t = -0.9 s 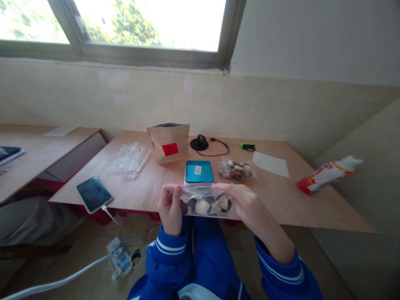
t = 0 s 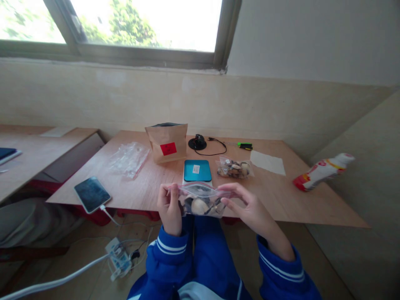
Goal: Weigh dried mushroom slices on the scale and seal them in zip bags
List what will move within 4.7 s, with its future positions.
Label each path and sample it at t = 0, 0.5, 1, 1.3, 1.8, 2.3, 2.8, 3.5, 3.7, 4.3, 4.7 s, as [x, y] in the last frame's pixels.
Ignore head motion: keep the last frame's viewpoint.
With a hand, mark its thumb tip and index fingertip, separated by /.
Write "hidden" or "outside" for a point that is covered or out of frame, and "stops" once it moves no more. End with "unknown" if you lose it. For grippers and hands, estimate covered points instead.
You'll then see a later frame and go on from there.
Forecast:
clear zip bag of mushroom slices: [202, 203] [204, 201] [204, 205] [205, 204] [205, 203] [203, 201] [207, 203] [210, 205] [209, 212] [204, 205] [200, 196]
left hand: [173, 185]/[176, 194] [175, 187]/[179, 195] [191, 194]/[193, 199] [201, 196]/[201, 195] [205, 195]/[203, 198] [201, 191]/[200, 193] [205, 193]/[205, 192] [206, 195]/[205, 193] [206, 195]/[204, 196] [193, 189]/[190, 192] [193, 184]/[192, 183]
right hand: [222, 199]/[219, 188] [229, 191]/[225, 194] [213, 194]/[209, 198] [218, 191]/[213, 198] [212, 191]/[208, 196] [206, 193]/[203, 190] [216, 191]/[212, 196] [216, 192]/[214, 198] [211, 194]/[210, 193] [209, 194]/[209, 199] [201, 185]/[201, 190]

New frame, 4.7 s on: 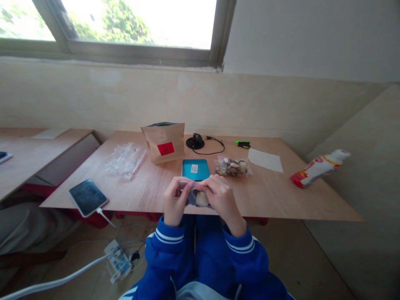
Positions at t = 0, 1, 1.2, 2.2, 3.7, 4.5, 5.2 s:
clear zip bag of mushroom slices: [199, 196] [192, 187] [192, 184] [193, 194] [231, 159] [219, 156] [219, 156]
brown paper pouch with red label: [164, 143] [164, 143] [164, 143] [164, 143] [164, 143] [167, 141] [164, 159]
left hand: [192, 184]/[190, 183] [189, 177]/[189, 180] [188, 176]/[189, 180] [173, 171]/[177, 185] [167, 180]/[174, 188] [166, 137]/[166, 124] [167, 176]/[171, 175]
right hand: [199, 184]/[199, 189] [193, 177]/[191, 180] [197, 175]/[192, 178] [209, 184]/[205, 187] [234, 163]/[234, 154] [203, 119]/[191, 114] [176, 154]/[166, 159]

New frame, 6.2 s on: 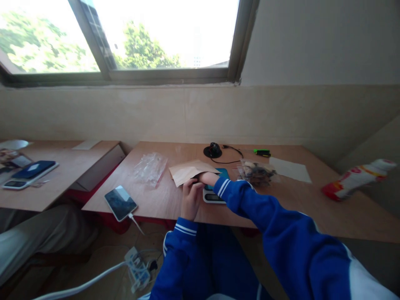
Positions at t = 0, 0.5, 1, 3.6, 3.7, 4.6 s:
left hand: [200, 189]/[203, 185] [192, 189]/[188, 183] [191, 182]/[192, 180] [200, 192]/[205, 190] stops
right hand: [186, 184]/[183, 181] [191, 183]/[188, 185] [224, 168]/[221, 170] unknown

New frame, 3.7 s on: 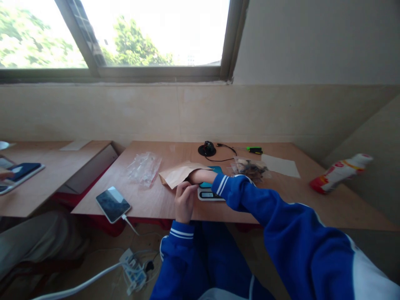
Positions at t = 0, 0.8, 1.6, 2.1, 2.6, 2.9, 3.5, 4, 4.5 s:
brown paper pouch with red label: [179, 176] [178, 176] [179, 173] [185, 167] [181, 164] [181, 164] [181, 164] [177, 165] [177, 165]
handful of dried mushroom slices: hidden hidden [191, 175] [209, 146] [207, 176] [207, 175] [211, 174] stops
left hand: [193, 189]/[198, 187] [193, 191]/[198, 190] [189, 182]/[180, 180] [182, 166]/[175, 162] [176, 156]/[170, 154] [176, 157]/[170, 155] [175, 159]/[171, 154] [192, 171]/[193, 164] [210, 183]/[211, 175]

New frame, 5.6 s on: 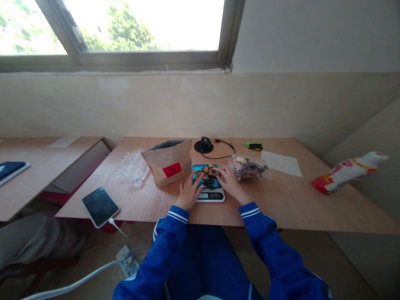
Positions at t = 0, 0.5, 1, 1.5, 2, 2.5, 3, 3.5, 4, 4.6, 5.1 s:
left hand: [202, 186]/[202, 174] [200, 189]/[198, 179] [200, 187]/[198, 177] [200, 182]/[198, 173] [190, 190]/[192, 186] [187, 205]/[191, 203] [188, 207]/[192, 207] [187, 204]/[190, 201] [202, 188]/[203, 180] [201, 181]/[202, 172] [198, 178]/[201, 175]
right hand: [218, 176]/[213, 168] [210, 185]/[209, 179] [219, 185]/[215, 180] [245, 210]/[240, 203] [244, 215]/[239, 209] [240, 218]/[235, 215] [229, 211]/[223, 209] [229, 212]/[223, 209] [219, 180]/[214, 172] [214, 178]/[211, 168] [210, 177]/[208, 171]

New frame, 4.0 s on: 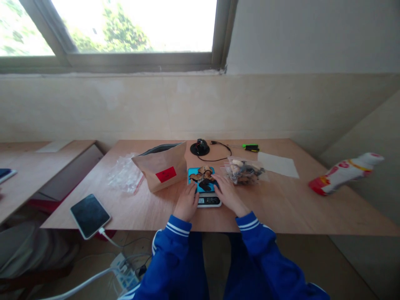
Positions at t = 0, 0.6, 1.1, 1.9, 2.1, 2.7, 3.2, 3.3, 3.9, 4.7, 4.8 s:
clear zip bag of mushroom slices: [244, 170] [244, 170] [244, 170] [244, 170] [244, 170] [253, 168] [259, 181] stops
handful of dried mushroom slices: [203, 178] [204, 178] [206, 180] [225, 186] [225, 185] [222, 180] stops
brown dried mushroom slice: hidden hidden hidden [179, 194] [178, 194] [177, 189] [179, 189] [180, 188] [186, 187] [199, 176] [199, 176]
left hand: [198, 193]/[199, 184] [197, 186]/[198, 176] [194, 182]/[197, 178] [175, 198]/[176, 192] [178, 197]/[177, 190] [176, 190]/[178, 187] [178, 190]/[180, 188] [179, 190]/[180, 187] [185, 188]/[185, 185] [197, 176]/[200, 172] [198, 175]/[200, 173]
right hand: [216, 184]/[210, 176] [210, 182]/[207, 172] [206, 181]/[204, 174] [231, 192]/[226, 182] [230, 191]/[225, 182] [226, 181]/[222, 173] [222, 184]/[219, 175] [225, 185]/[222, 177] [223, 184]/[219, 177] [226, 200]/[226, 195] [227, 198]/[228, 194]

